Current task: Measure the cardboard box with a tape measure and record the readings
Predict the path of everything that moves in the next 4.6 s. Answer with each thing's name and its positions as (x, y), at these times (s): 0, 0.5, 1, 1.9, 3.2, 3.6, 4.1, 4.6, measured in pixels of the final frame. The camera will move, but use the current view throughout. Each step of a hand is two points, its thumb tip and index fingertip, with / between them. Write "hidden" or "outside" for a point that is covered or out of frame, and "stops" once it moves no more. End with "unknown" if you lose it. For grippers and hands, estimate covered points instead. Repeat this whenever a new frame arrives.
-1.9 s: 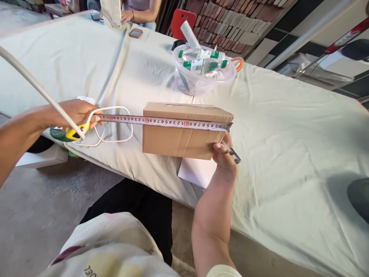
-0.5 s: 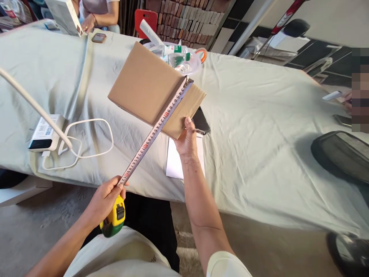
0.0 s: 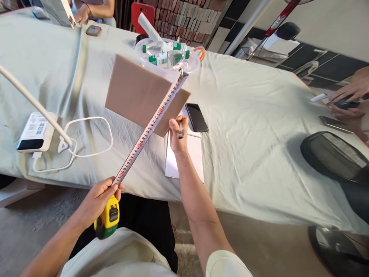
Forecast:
brown cardboard box: (146, 95) (133, 101) stops
yellow and green tape measure: (108, 218) (138, 189) (155, 168) stops
clear pen with black cap: (180, 131) (205, 138) (199, 146) stops
left hand: (121, 183)/(123, 190) (153, 162)/(156, 162) (168, 151)/(172, 148) (168, 150)/(169, 148) (168, 150)/(170, 148) stops
right hand: (172, 119)/(178, 122) (197, 118)/(191, 119) (182, 136)/(179, 140) (178, 138)/(178, 143) (179, 139)/(179, 143) stops

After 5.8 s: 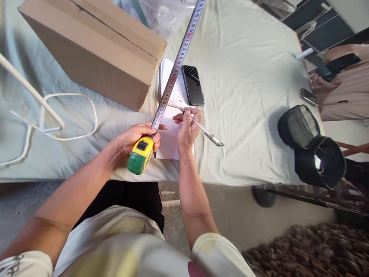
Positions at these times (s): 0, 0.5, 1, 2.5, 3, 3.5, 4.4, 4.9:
brown cardboard box: (95, 51) (95, 51) (102, 61) (144, 106) (146, 118) (140, 94) (143, 44) (135, 32)
yellow and green tape measure: (141, 155) (133, 167) (83, 216) outside hidden hidden (87, 224) (88, 220)
clear pen with black cap: (203, 129) (177, 127) (150, 103) (209, 124) (207, 130) (198, 122) (200, 112) (182, 112)
left hand: (158, 133)/(166, 129) (155, 142)/(162, 142) (105, 174)/(111, 172) (49, 184)/(45, 196) unknown
right hand: (190, 110)/(183, 114) (158, 120)/(169, 112) (132, 108)/(152, 88) (190, 118)/(185, 102) (188, 126)/(181, 98) (182, 111)/(180, 104) (187, 93)/(178, 101) (172, 93)/(174, 98)

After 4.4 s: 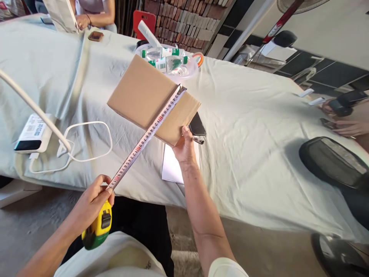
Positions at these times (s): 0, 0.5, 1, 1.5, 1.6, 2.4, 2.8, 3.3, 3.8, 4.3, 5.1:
brown cardboard box: (154, 100) (150, 95) (130, 106) stops
yellow and green tape measure: (98, 225) (100, 222) (134, 191) (149, 170) stops
clear pen with black cap: (197, 139) (183, 139) (192, 142) (195, 153) (193, 152) (191, 152) (192, 152) (191, 152) (193, 152) stops
left hand: (116, 185)/(111, 188) (116, 185)/(111, 195) (150, 165)/(154, 161) (163, 154)/(167, 150) stops
right hand: (184, 126)/(180, 131) (173, 126)/(177, 129) (183, 127)/(181, 125) (177, 143)/(177, 146) (176, 144)/(176, 148) (175, 144)/(176, 149) (176, 143)/(177, 148) (175, 143)/(177, 149) (177, 145)/(177, 149) stops

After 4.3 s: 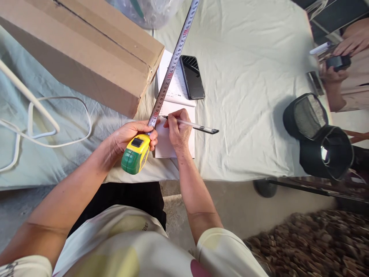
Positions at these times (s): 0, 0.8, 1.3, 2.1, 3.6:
brown cardboard box: (85, 52) (85, 52) (85, 52) (85, 52) (77, 67)
yellow and green tape measure: (135, 154) (136, 154) (136, 154) (132, 163) (77, 238)
clear pen with black cap: (191, 125) (192, 124) (192, 125) (223, 129) (149, 109)
left hand: (154, 131)/(157, 127) (154, 132)/(157, 128) (154, 132)/(157, 127) (152, 139)/(158, 134) (99, 190)/(105, 184)
right hand: (171, 116)/(171, 121) (173, 116)/(172, 120) (172, 116)/(172, 122) (211, 109)/(206, 115) (126, 119)/(147, 98)

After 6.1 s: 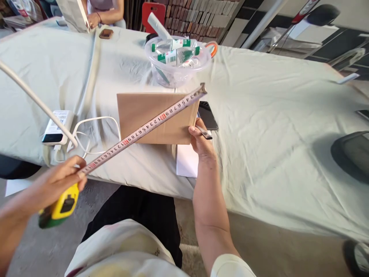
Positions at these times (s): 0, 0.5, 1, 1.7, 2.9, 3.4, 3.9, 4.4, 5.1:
brown cardboard box: (158, 119) (159, 101) (166, 92) (144, 103) stops
yellow and green tape measure: (60, 206) (125, 215) (129, 211) (152, 189) (172, 174) stops
clear pen with black cap: (204, 132) (200, 130) (205, 130) (204, 136) (208, 148) stops
left hand: (89, 173)/(86, 174) (138, 180)/(134, 182) (137, 179)/(134, 182) (164, 163)/(166, 160) (176, 154)/(183, 147) stops
right hand: (190, 127)/(191, 125) (188, 118)/(188, 123) (192, 117)/(191, 122) (196, 121)/(193, 124) (190, 141)/(190, 145) stops

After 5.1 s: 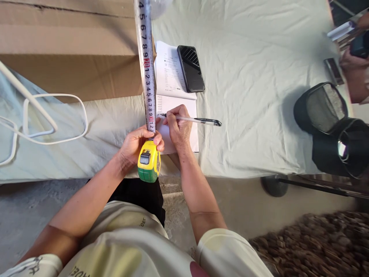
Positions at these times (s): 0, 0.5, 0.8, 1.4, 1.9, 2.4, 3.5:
brown cardboard box: (77, 46) (77, 46) (77, 46) (77, 46) (77, 46) (77, 46) (62, 71)
yellow and green tape measure: (149, 161) (149, 161) (148, 161) (148, 161) (148, 162) (143, 173) (80, 237)
clear pen with black cap: (191, 119) (193, 120) (192, 120) (192, 119) (193, 119) (197, 135) (154, 94)
left hand: (154, 135)/(161, 123) (154, 135)/(162, 122) (154, 135)/(162, 123) (154, 135)/(165, 122) (154, 135)/(164, 122) (152, 144)/(164, 134) (97, 195)/(105, 189)
right hand: (170, 113)/(170, 118) (171, 114)/(171, 119) (171, 115)/(171, 119) (172, 114)/(171, 119) (172, 113)/(172, 120) (185, 104)/(181, 111) (133, 108)/(147, 73)

